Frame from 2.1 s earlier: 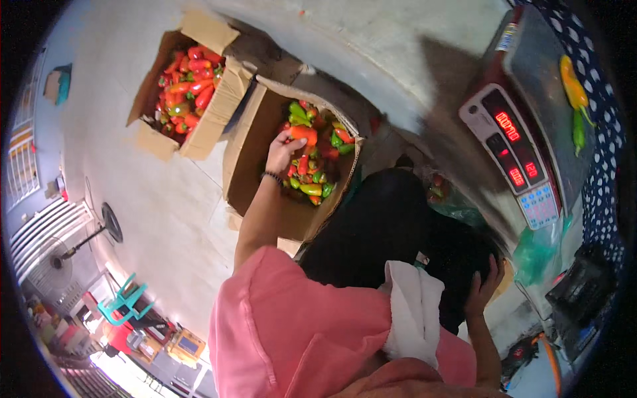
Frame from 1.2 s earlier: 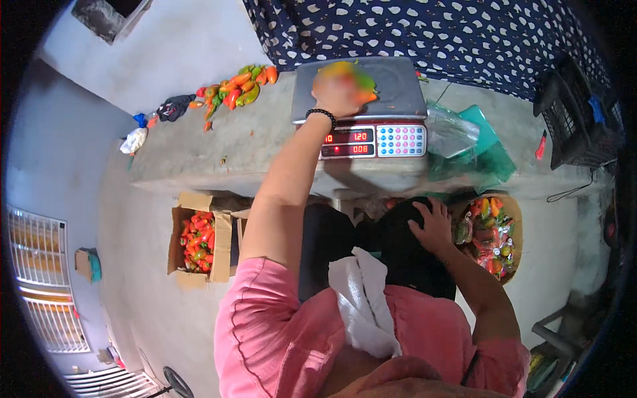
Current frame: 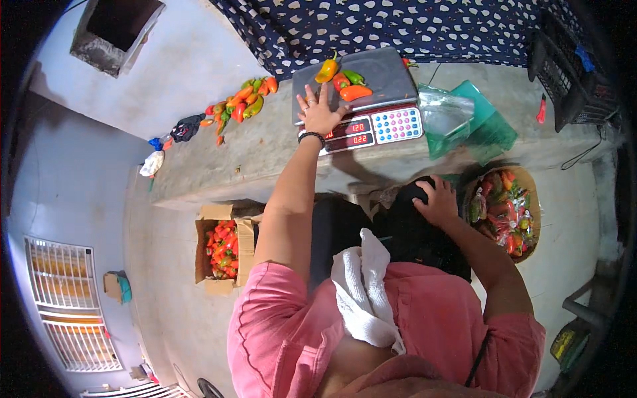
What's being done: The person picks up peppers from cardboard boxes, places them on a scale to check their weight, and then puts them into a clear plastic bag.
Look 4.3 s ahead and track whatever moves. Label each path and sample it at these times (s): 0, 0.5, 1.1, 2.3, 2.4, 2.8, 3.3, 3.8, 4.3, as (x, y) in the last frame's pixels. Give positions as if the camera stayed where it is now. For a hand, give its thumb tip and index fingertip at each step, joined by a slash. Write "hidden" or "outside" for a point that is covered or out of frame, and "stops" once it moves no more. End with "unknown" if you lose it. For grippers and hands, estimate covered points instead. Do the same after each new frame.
pointed green pepper: (354, 78) (354, 78) (354, 78) (354, 78) (354, 78) (354, 78) (372, 67) (370, 202) (364, 198)
left hand: (348, 110)/(324, 85) (317, 108)/(307, 91) (322, 107)/(303, 91) (392, 218)/(394, 206) (392, 218)/(394, 206) (391, 210)/(394, 200) (393, 205)/(397, 199) (375, 191)/(387, 197) (373, 194)/(375, 192)
right hand: (417, 202)/(421, 184) (417, 202)/(421, 183) (417, 200)/(421, 182) (422, 194)/(425, 178) (419, 178)/(422, 166) (371, 81)/(376, 77) (377, 65)/(384, 69) (380, 211)/(386, 209) (376, 210)/(378, 207)

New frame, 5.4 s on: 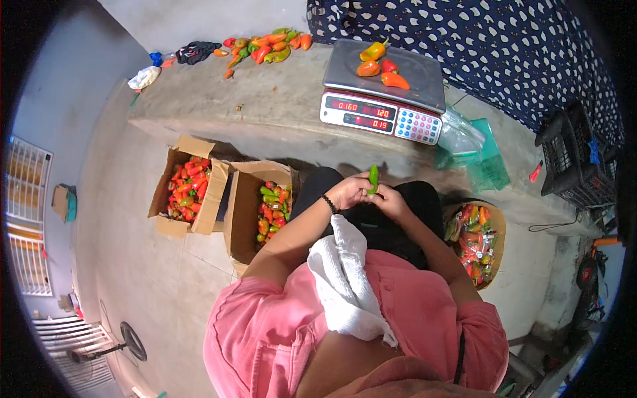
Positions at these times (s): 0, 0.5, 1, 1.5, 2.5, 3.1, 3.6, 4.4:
left hand: (371, 183)/(379, 177) (373, 184)/(373, 178) (376, 185)/(377, 177) (380, 187)/(386, 174) (376, 185)/(378, 182) (375, 185)/(376, 183) (377, 188)/(379, 185) (382, 192)/(383, 183)

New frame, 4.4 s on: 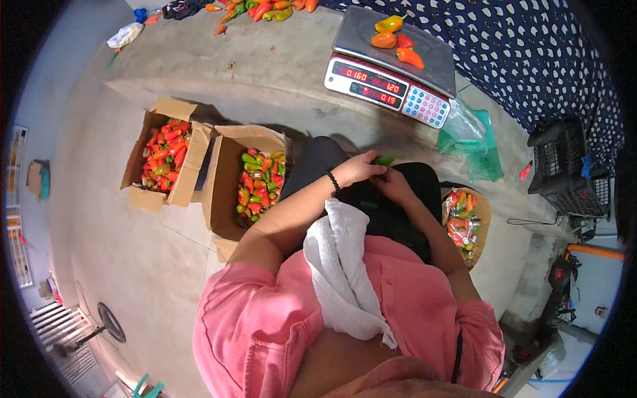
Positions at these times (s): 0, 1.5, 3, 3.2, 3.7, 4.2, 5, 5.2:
pointed green pepper: (383, 160) (398, 122) (444, 62) (445, 60) (461, 113) (314, 140) hidden hidden
curved olive-green pepper: hidden hidden hidden hidden hidden hidden (381, 43) (409, 22)
left hand: (383, 170)/(384, 160) (379, 154)/(378, 150) (264, 210)/(264, 212) (264, 218)/(264, 220) (269, 176)/(269, 172) (262, 177)/(260, 176) (371, 41)/(364, 35) (400, 19)/(394, 14)
right hand: (372, 179)/(373, 168) (396, 133)/(395, 136) (438, 67)/(449, 61) (440, 65)/(451, 60) (465, 119)/(468, 110) (321, 153)/(318, 134) (390, 184)/(395, 171) (388, 176)/(393, 172)

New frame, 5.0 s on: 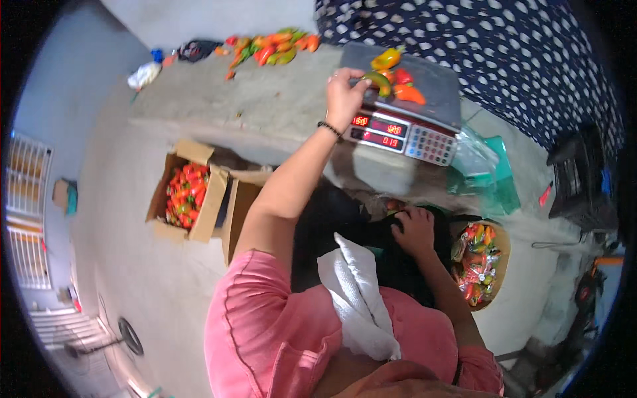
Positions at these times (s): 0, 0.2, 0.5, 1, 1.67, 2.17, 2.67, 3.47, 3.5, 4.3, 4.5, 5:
curved olive-green pepper: (378, 83) (407, 54) (385, 68) (371, 66) stops
clear plastic bag: hidden hidden hidden hidden (468, 151) (492, 127) (484, 140) (411, 211) (410, 209) (399, 179) stops
left hand: (365, 83)/(359, 77) (395, 53)/(389, 48) (382, 66)/(371, 59) (351, 207)/(352, 204) (365, 207)/(363, 204) (368, 205)/(365, 202) (370, 205)/(368, 202) (368, 209)/(371, 206) (367, 204)/(369, 203) (330, 170)/(333, 185) (330, 170)/(336, 178) (329, 172)/(337, 170)
right hand: (396, 227)/(401, 214) (393, 220)/(399, 216) (388, 219)/(393, 214) (455, 176)/(463, 169) (461, 161)/(466, 154) (503, 118)/(503, 117) (506, 122)/(501, 117) (438, 176)/(429, 176) (459, 169)/(448, 170) (457, 189)/(467, 173) (460, 185)/(463, 176) (463, 189)/(459, 197)

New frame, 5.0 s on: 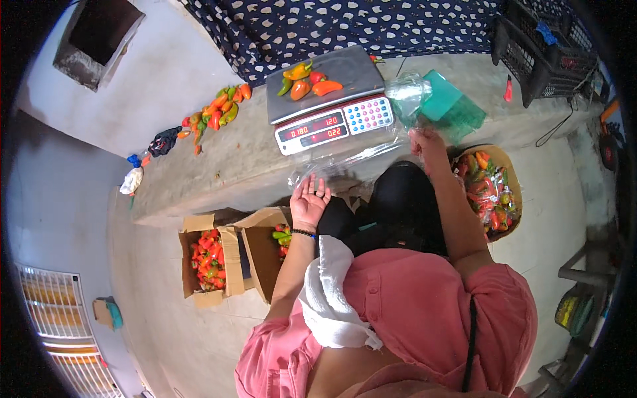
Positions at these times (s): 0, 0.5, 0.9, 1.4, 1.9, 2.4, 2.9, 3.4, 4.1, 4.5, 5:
clear plastic bag: (353, 159) (341, 168) (352, 180) (359, 193) (352, 186) (347, 186) (350, 185) (355, 179) (353, 193) (351, 185) (339, 179)
left hand: (299, 184)/(305, 178) (347, 189)/(342, 183) (357, 191)/(359, 195) (357, 193)/(357, 193) (341, 188)/(341, 190) (322, 185)/(324, 189) (325, 183)/(326, 184) (339, 183)/(338, 179) (329, 184)/(328, 183) (327, 190)/(334, 181) (308, 199)/(309, 180)
right hand: (411, 132)/(414, 141) (370, 160)/(372, 165) (359, 185)/(356, 190) (355, 185)/(356, 189) (364, 170)/(362, 178) (365, 168)/(365, 178) (365, 170)/(362, 173) (367, 167)/(365, 173) (359, 185)/(356, 186) (364, 171)/(363, 169) (377, 173)/(369, 156)

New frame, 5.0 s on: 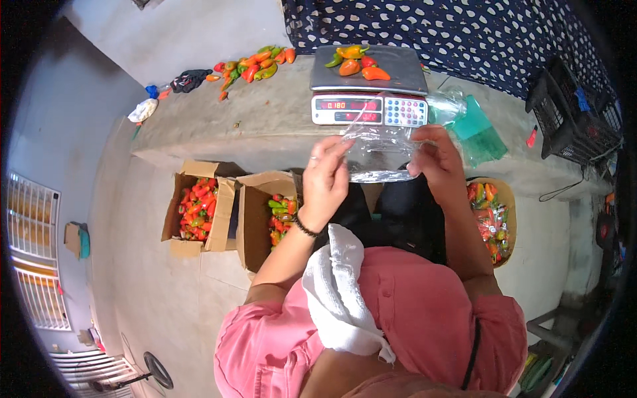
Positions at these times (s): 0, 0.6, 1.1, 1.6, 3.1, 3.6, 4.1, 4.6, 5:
bunch of red-orange peppers: (363, 69) (363, 69) (359, 69) (360, 125) (375, 165) (374, 158) hidden hidden hidden
clear plastic bag: (379, 151) (380, 168) (377, 162) (371, 165) (369, 176) (365, 168) (363, 154) hidden hidden
left hand: (341, 162)/(350, 142) (358, 174)/(364, 161) (356, 172)/(363, 158) (356, 171)/(357, 155) (351, 170)/(353, 146) (352, 170)/(350, 145) (353, 163)/(346, 142) (354, 165)/(351, 147) (362, 174)/(361, 152)
right hand: (415, 157)/(413, 139) (382, 99)/(387, 81) (342, 77)/(356, 58) (374, 111)/(356, 116) (369, 156)/(364, 157) (378, 127)/(372, 131) (348, 156)/(350, 152) (356, 154)/(354, 145) (340, 61)/(333, 53)

